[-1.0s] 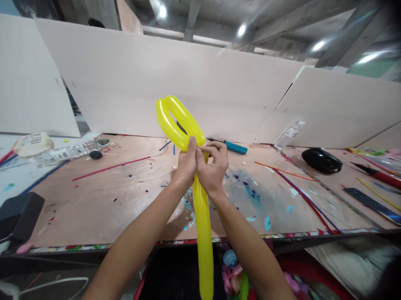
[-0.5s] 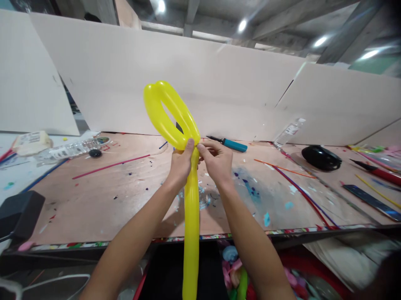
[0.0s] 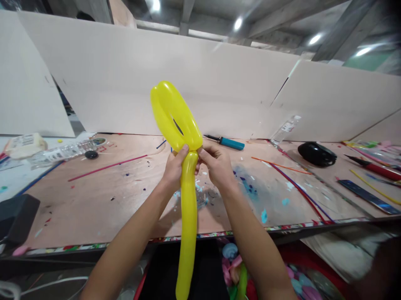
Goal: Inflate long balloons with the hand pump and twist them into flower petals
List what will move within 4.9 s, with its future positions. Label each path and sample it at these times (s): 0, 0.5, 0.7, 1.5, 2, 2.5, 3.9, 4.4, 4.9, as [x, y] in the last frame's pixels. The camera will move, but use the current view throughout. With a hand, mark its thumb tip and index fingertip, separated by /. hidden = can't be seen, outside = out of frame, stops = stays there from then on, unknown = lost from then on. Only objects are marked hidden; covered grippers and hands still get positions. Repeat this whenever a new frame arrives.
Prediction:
long yellow balloon: [190, 158] [189, 160] [192, 160] [195, 154] [203, 144] [202, 139] [199, 149] [201, 161] [197, 167]
left hand: [190, 144]/[197, 153] [189, 148]/[197, 159] [194, 149]/[196, 158] [206, 140]/[206, 144] [211, 122]/[212, 134] [214, 142]/[217, 130] [199, 146]/[199, 142] [201, 155]/[205, 155] [198, 164]/[199, 162]
right hand: [197, 150]/[195, 151] [197, 151]/[194, 151] [199, 151]/[196, 149] [205, 149]/[200, 146] [209, 133]/[206, 136] [212, 138]/[208, 139] [203, 148]/[203, 150] [207, 158]/[204, 156] [201, 162]/[198, 161]

